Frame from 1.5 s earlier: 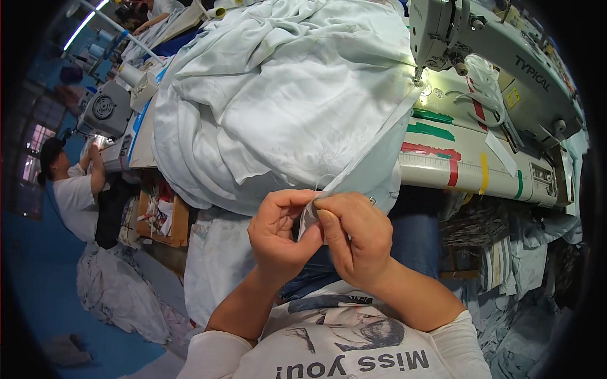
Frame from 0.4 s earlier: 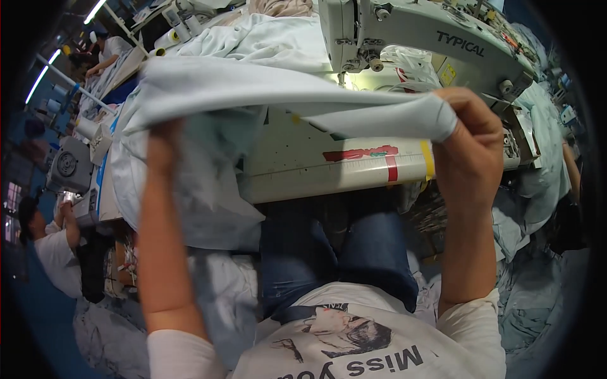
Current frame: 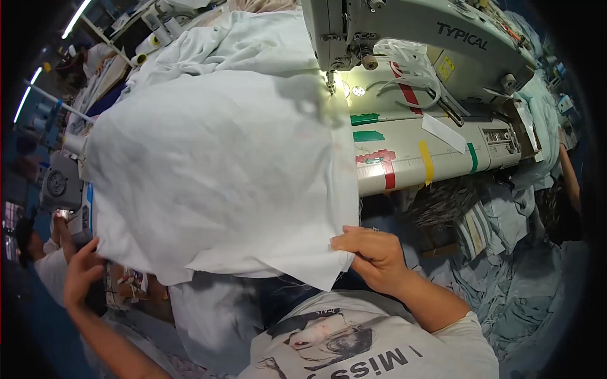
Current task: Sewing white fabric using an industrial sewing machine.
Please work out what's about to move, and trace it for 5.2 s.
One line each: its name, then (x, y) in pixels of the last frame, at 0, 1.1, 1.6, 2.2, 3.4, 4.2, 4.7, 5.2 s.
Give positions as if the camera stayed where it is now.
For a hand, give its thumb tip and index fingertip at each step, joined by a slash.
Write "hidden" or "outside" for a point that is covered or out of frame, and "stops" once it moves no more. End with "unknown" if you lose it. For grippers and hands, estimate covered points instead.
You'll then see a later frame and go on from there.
large white fabric: (223, 161) (262, 139) (256, 124) (249, 114) (223, 89) (218, 86) (214, 83) (236, 110)
left hand: (98, 272)/(95, 240) (207, 107)/(197, 116) (212, 71)/(207, 71) (204, 124)/(199, 98) (304, 124)/(322, 107) (313, 120)/(327, 108) (302, 118)/(311, 99) (249, 249)/(266, 241)
right hand: (345, 254)/(337, 249) (364, 240)/(359, 237) (365, 176)/(340, 166) (357, 146)/(343, 133) (352, 132)/(343, 117) (361, 111)/(356, 103) (361, 115)/(358, 108) (316, 262)/(322, 227)

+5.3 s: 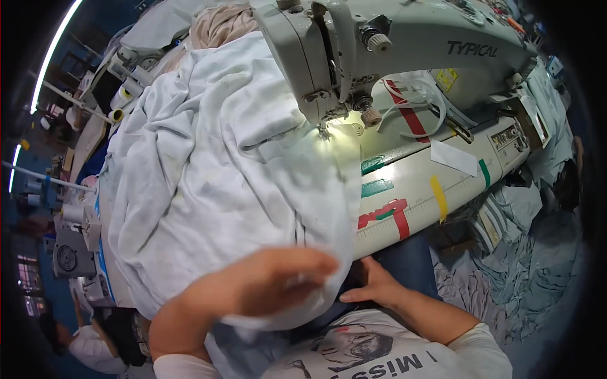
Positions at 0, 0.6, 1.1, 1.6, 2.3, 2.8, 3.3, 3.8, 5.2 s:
large white fabric: (228, 180) (246, 204) (239, 206) (241, 204) (241, 198) (225, 197) stops
white paper label: (454, 158) (454, 158) (454, 158) (454, 158) (454, 158) (451, 152) (482, 146) (487, 120) (487, 120)
white ribbon strip: hidden hidden hidden hidden hidden hidden hidden (398, 128) (545, 152)
bunch of white ribbons: (415, 102) (415, 102) (415, 102) (415, 102) (422, 95) (421, 100) (421, 100) (405, 97) (406, 88)
left hand: (311, 291)/(326, 263) (192, 171)/(179, 158) (326, 191)/(331, 158) (326, 192)/(331, 152) (353, 212)/(362, 187) (389, 138)/(389, 120) (382, 126)/(382, 119) (370, 153)/(374, 141) (434, 131)/(429, 103)
right hand: (340, 297)/(336, 259) (398, 304)/(398, 283) (372, 315)/(360, 294) (380, 320)/(373, 307) (407, 125)/(398, 113) (468, 164)/(471, 160) (478, 145)/(480, 121) (411, 107)/(410, 103) (555, 158)/(551, 131)

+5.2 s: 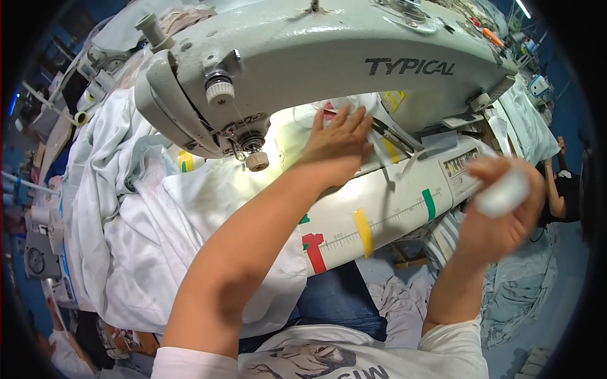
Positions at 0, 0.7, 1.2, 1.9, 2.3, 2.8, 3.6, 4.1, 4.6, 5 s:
large white fabric: (161, 218) (161, 218) (161, 218) (153, 200) (146, 206) (142, 208) (144, 206) stops
white ribbon strip: (501, 192) (333, 235) (267, 183) hidden hidden hidden hidden (228, 155) (224, 148) (227, 156)
bunch of white ribbons: (341, 109) (328, 120) stops
left hand: (374, 154)/(373, 124) (309, 265)/(324, 229) (237, 196)/(239, 189) (227, 192)/(236, 180) (224, 203)/(232, 194) (216, 204)/(221, 198) (215, 198)/(230, 175) (219, 188)/(230, 170) (220, 187)/(237, 165) (223, 196)/(242, 173)
right hand: (514, 200)/(514, 167) (345, 246)/(338, 240) (315, 179)/(302, 172) (328, 172)/(318, 156) (335, 180)/(320, 159) (333, 177)/(320, 156) (335, 173)/(322, 158) (324, 169)/(315, 163) (299, 147)/(297, 137) (298, 143)/(300, 134)

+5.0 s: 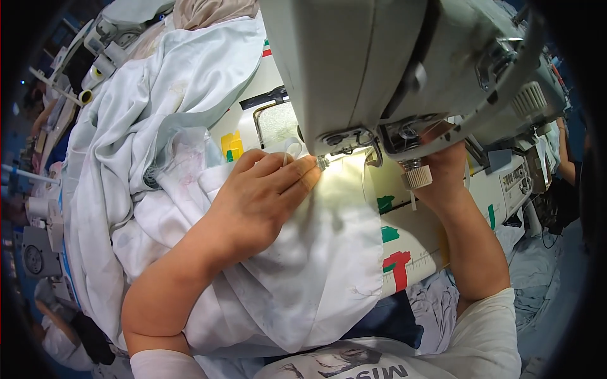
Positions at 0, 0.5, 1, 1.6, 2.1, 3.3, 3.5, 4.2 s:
large white fabric: (175, 208) (172, 206) (224, 250) (203, 258) (176, 306) (164, 323) (160, 332) outside
left hand: (286, 201)/(314, 173) (284, 193)/(308, 165) (196, 228)/(192, 188) (261, 337)/(253, 329) (195, 363)/(170, 360) (172, 373)/(160, 366) (154, 377)/(148, 378) outside
right hand: (394, 145)/(404, 136) (396, 151)/(403, 126) (419, 200)/(415, 181) (377, 320)/(373, 318) (308, 367)/(304, 360) (323, 361)/(320, 354) (324, 361)/(320, 354) outside

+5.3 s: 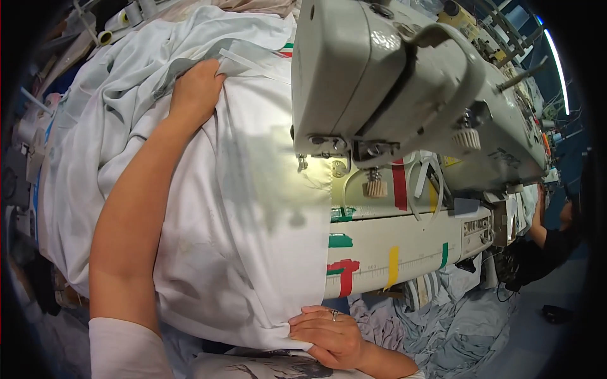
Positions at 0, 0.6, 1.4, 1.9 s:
large white fabric: (209, 180) (208, 149) (104, 257) (115, 234)
left hand: (222, 75)/(213, 74) (226, 36)/(223, 35) (154, 332)/(145, 331) (119, 222)/(103, 211)
right hand: (307, 342)/(294, 334) (308, 260)/(296, 251) (160, 181)/(141, 163) (206, 27)/(236, 18)

